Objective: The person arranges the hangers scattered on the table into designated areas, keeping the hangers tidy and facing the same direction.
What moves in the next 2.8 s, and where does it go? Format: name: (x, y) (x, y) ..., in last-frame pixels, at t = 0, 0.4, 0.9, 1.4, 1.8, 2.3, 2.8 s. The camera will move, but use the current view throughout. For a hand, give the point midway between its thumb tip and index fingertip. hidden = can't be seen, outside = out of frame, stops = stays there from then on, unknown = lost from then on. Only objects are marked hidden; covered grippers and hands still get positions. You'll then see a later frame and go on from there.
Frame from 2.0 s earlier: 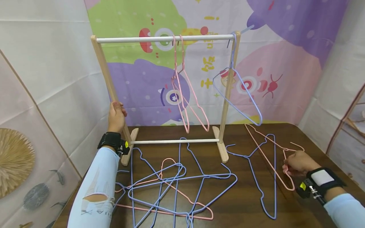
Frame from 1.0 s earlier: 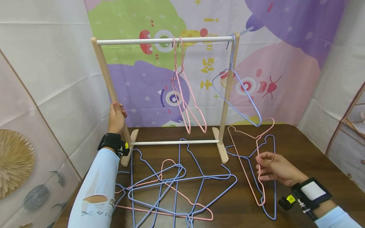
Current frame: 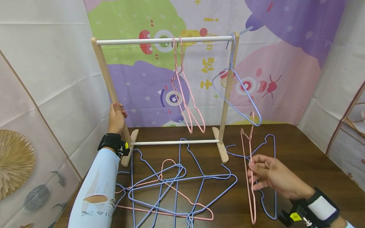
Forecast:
pink wire hanger: (249, 168) (242, 176) (231, 177) (210, 174) (187, 168) (160, 151) (156, 121)
right hand: (244, 164) (240, 176) (230, 180) (204, 169) (181, 165) (155, 145) (150, 112)

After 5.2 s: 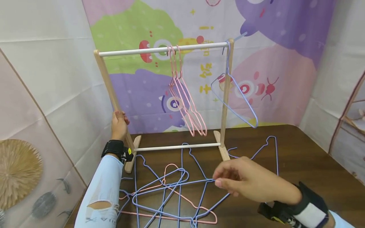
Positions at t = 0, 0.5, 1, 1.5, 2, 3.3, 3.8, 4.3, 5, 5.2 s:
blue wire hanger: (267, 171) (267, 171) (268, 175) (266, 174) (266, 173) (260, 169) (250, 173) (234, 182) (220, 182) (220, 178)
right hand: (212, 178) (247, 172) (252, 174) (252, 171) (254, 169) (253, 165) (241, 167) (229, 178) (216, 180) (216, 174)

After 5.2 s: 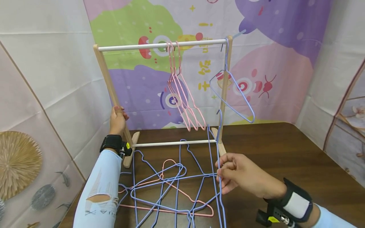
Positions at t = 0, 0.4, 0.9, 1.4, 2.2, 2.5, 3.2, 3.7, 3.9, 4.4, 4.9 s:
blue wire hanger: (217, 171) (221, 151) (223, 117) (219, 92) (223, 91) (223, 93) stops
right hand: (213, 168) (217, 147) (218, 112) (215, 87) (219, 84) (220, 86) (222, 119) (212, 172) (211, 173) (206, 174) (209, 176)

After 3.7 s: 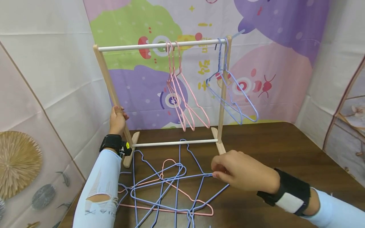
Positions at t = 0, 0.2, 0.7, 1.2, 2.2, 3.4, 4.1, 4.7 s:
blue wire hanger: (185, 191) (185, 191) (185, 191) (185, 191) (186, 190) (190, 178) stops
right hand: (210, 171) (210, 172) (205, 174) (208, 175) (211, 181) (214, 173) (200, 191) (192, 216)

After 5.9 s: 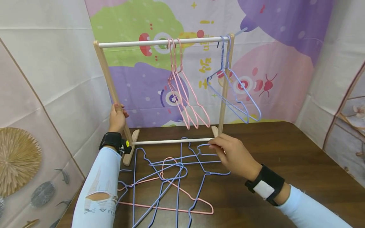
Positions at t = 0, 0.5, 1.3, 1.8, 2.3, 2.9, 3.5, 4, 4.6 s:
blue wire hanger: (197, 160) (205, 162) (212, 175) (210, 178) (206, 180) (205, 180) (207, 181) (210, 178) (218, 159)
right hand: (207, 145) (219, 133) (216, 131) (213, 137) (206, 144) (200, 150) (201, 163) (204, 158) (210, 133)

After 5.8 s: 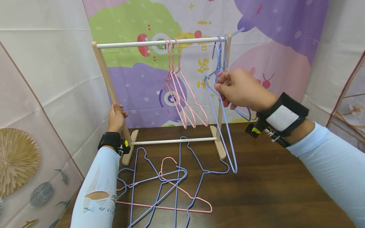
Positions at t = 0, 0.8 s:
blue wire hanger: (221, 109) (220, 84)
right hand: (212, 90) (212, 67)

